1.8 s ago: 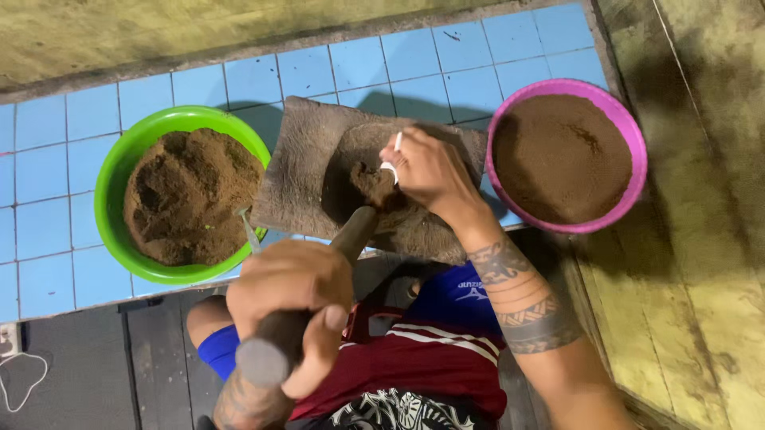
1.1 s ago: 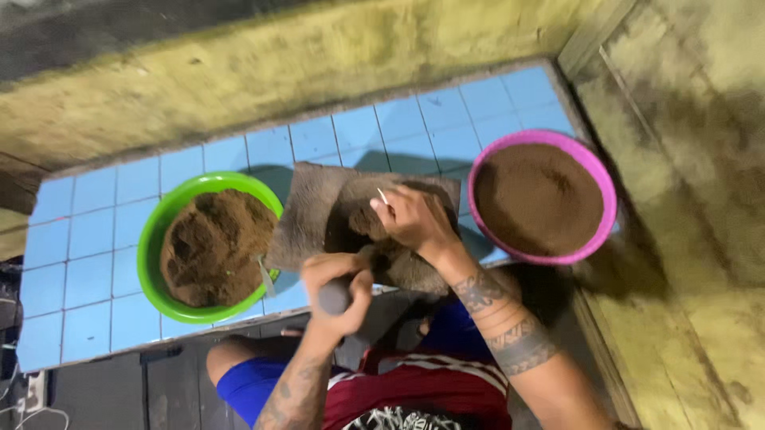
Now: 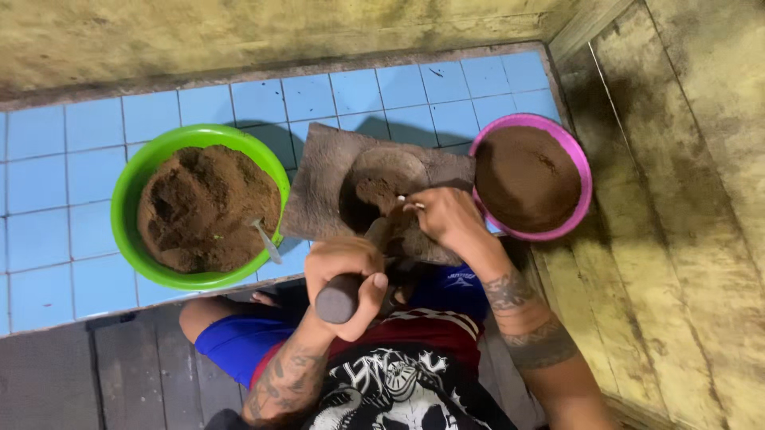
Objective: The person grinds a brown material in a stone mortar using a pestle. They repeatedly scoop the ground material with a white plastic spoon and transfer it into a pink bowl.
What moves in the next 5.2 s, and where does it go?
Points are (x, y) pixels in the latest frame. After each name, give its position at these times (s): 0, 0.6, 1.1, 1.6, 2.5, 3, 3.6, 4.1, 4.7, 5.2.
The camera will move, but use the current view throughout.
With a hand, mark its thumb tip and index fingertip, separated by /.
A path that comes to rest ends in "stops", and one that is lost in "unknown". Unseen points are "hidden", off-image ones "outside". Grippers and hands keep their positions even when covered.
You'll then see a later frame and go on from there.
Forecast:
dark wooden pestle: (365, 253) (378, 226) (373, 235) (373, 227) (361, 227) (360, 226) (354, 242) (365, 228) (348, 242) (364, 234)
white plastic spoon: (410, 202) (404, 180) (417, 180) (392, 190) (389, 177) (411, 181) (400, 188) (390, 191) (406, 217) (419, 183)
left hand: (387, 265)/(364, 298) (394, 244)/(375, 260) (394, 255)/(369, 281) (384, 237)/(367, 258) (371, 227)/(361, 256) (372, 227)/(361, 253) (372, 271)/(355, 296) (377, 236)/(364, 258) (363, 245)/(354, 272) (385, 237)/(375, 259)
right hand: (417, 212)/(408, 209) (410, 182)/(398, 183) (423, 187)/(407, 186) (401, 185)/(385, 190) (388, 173)/(384, 174) (406, 181)/(407, 182) (404, 194)/(396, 196) (403, 199)/(390, 200) (403, 214)/(409, 223) (418, 187)/(415, 183)

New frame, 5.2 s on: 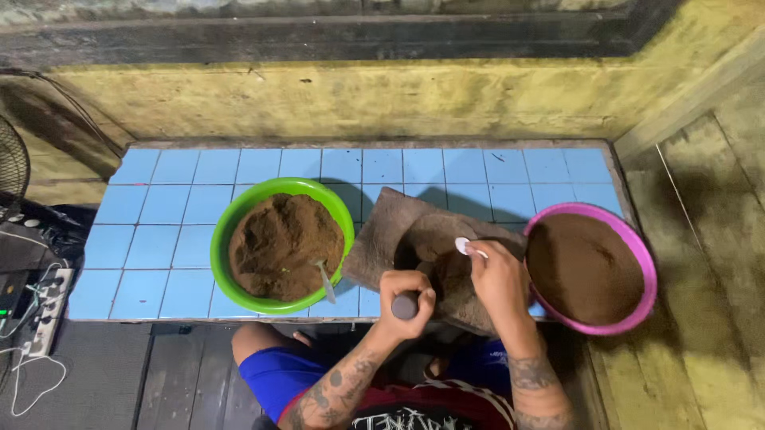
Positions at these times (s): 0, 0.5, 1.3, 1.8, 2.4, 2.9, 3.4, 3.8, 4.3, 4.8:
dark wooden pestle: (416, 283) (436, 291) (433, 289) (428, 283) (426, 282) (420, 277) (416, 279) (417, 279) (414, 278) (428, 284)
white plastic spoon: (471, 248) (464, 255) (473, 255) (460, 235) (466, 239) (465, 236) (462, 237) (477, 244) (464, 271) (470, 262)
left hand: (434, 289)/(422, 307) (454, 300)/(442, 313) (455, 307)/(441, 319) (438, 289)/(424, 308) (440, 283)/(425, 303) (436, 280)/(420, 299) (428, 280)/(414, 301) (427, 278)/(410, 300) (429, 288)/(417, 306) (453, 310)/(435, 321)
right hand: (469, 252)/(467, 248) (461, 257)/(463, 251) (476, 258)/(476, 263) (464, 242)/(451, 238) (471, 241)/(461, 241) (466, 235)/(460, 236) (463, 236)/(457, 236) (478, 246)/(467, 245) (462, 270)/(463, 269) (472, 260)/(469, 265)

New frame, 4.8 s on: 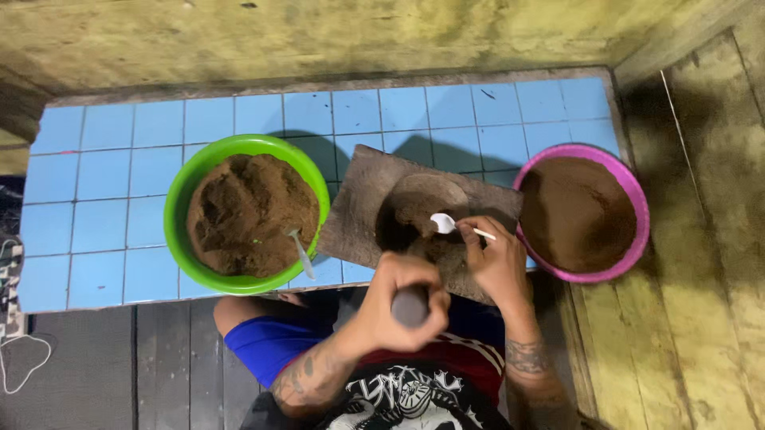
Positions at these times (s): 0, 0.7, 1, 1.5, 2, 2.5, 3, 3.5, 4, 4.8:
dark wooden pestle: (416, 270) (407, 258) (408, 258) (409, 263) (412, 258) (401, 257) (403, 285) (404, 270) (407, 267) (409, 264)
white plastic spoon: (460, 227) (436, 217) (429, 202) (443, 235) (451, 215) (451, 212) (446, 217) (462, 215) (424, 212) (462, 215)
left hand: (446, 299)/(426, 312) (426, 282)/(408, 293) (427, 278)/(407, 289) (421, 262)/(408, 284) (431, 263)/(412, 281) (415, 266)/(399, 286) (423, 311)/(404, 335) (423, 279)/(408, 299) (421, 282)/(407, 301) (430, 277)/(409, 294)
right hand: (463, 226)/(459, 229) (441, 226)/(427, 224) (435, 203)/(425, 204) (442, 232)/(438, 236) (459, 222)/(444, 217) (463, 223)/(444, 220) (452, 227)/(442, 222) (463, 211)/(468, 217) (433, 209)/(422, 211) (467, 217)/(462, 216)

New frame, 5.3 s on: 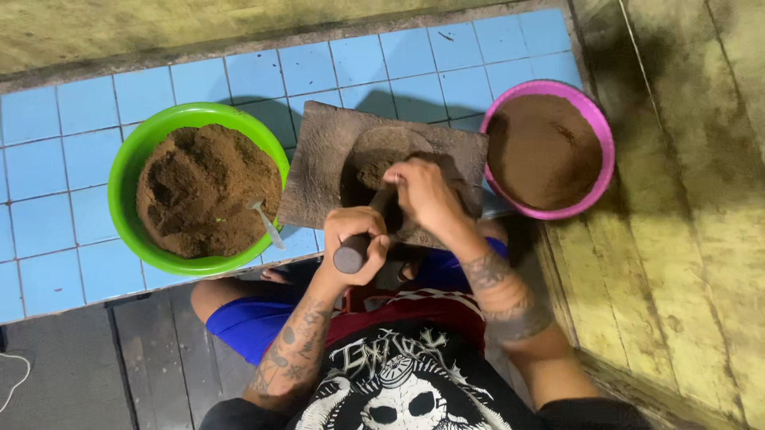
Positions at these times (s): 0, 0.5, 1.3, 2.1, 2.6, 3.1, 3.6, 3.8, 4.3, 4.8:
dark wooden pestle: (372, 220) (369, 216) (354, 204) (341, 204) (333, 191) (336, 191) (336, 191) (336, 191) (336, 191) (334, 207)
white plastic spoon: (398, 178) (406, 163) (414, 172) (424, 153) (448, 168) (534, 166) (633, 162) (616, 155) (608, 159) (445, 182)
left hand: (389, 230)/(373, 250) (388, 225)/(372, 243) (364, 203)/(349, 225) (341, 198)/(341, 203) (294, 177)/(287, 169) (494, 131)/(495, 103) (624, 92)/(609, 85) (610, 103)/(588, 91) (554, 249)/(529, 173) (312, 186)/(271, 174)
right hand: (402, 177)/(391, 181) (408, 164)/(396, 166) (420, 174)/(412, 176) (433, 145)/(422, 149) (459, 158)/(445, 161) (548, 160)/(528, 160) (645, 157)/(624, 155) (621, 150)/(604, 146) (604, 173)/(612, 157) (452, 191)/(446, 184)

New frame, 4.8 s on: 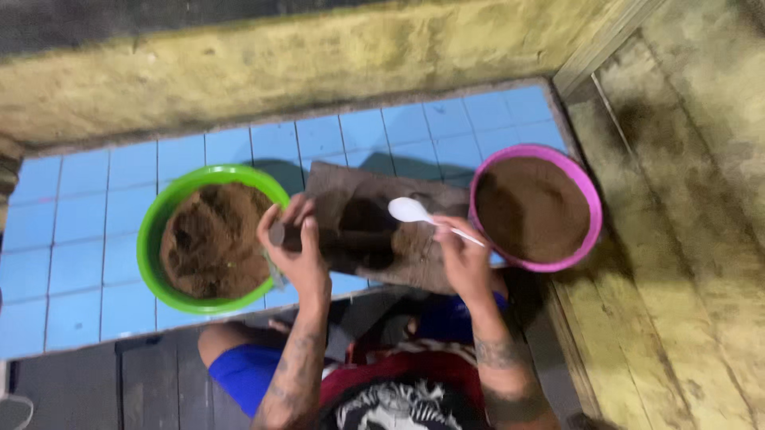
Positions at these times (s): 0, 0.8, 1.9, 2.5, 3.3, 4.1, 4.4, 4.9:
dark wooden pestle: (329, 240) (356, 251) (358, 252) (368, 241) (332, 260) (347, 250) (355, 237) (338, 247)
white plastic spoon: (433, 221) (431, 212) (401, 197) (402, 188) (409, 192) (409, 188) (387, 205) (376, 216)
left hand: (310, 220)/(275, 208) (377, 266)/(362, 279) (364, 260)/(359, 279) (381, 251)/(375, 270) (345, 274)/(341, 292) (358, 251)/(351, 275) (369, 231)/(360, 253) (350, 246)/(341, 268)
right hand: (439, 230)/(434, 223) (429, 205)/(432, 211) (402, 190)/(400, 193) (400, 187)/(398, 187) (410, 191)/(409, 195) (414, 180)/(407, 187) (393, 205)/(387, 202) (380, 218)/(375, 217)

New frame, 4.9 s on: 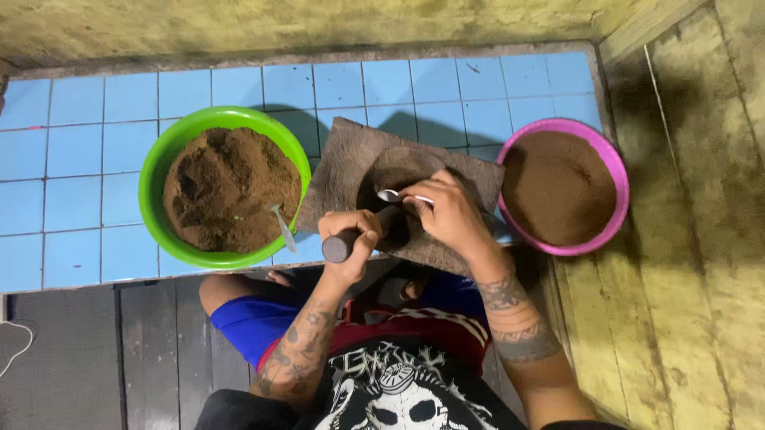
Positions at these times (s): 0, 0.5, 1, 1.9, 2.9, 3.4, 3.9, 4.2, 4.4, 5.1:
dark wooden pestle: (366, 228) (369, 226) (368, 224) (365, 225) (413, 236) (381, 266) (378, 235) (389, 235) stops
white plastic spoon: (404, 197) (399, 190) (436, 189) (440, 191) (447, 185) (419, 210) (426, 175) (418, 193) (459, 175) (399, 175)
left hand: (381, 229)/(368, 250) (381, 223)/(368, 242) (382, 222)/(369, 242) (378, 220)/(370, 241) (433, 248)/(419, 263) (394, 295)/(386, 311) (389, 232)/(380, 255) (395, 254)/(377, 271) (400, 241)/(387, 257) (404, 245)/(392, 261)
right hand: (408, 199)/(403, 197) (407, 190)/(395, 189) (441, 194)/(439, 192) (445, 201)/(434, 204) (450, 185)/(447, 185) (418, 207)/(420, 219) (438, 179)/(425, 179) (434, 200)/(418, 201) (462, 176)/(454, 182) (402, 172)/(390, 175)

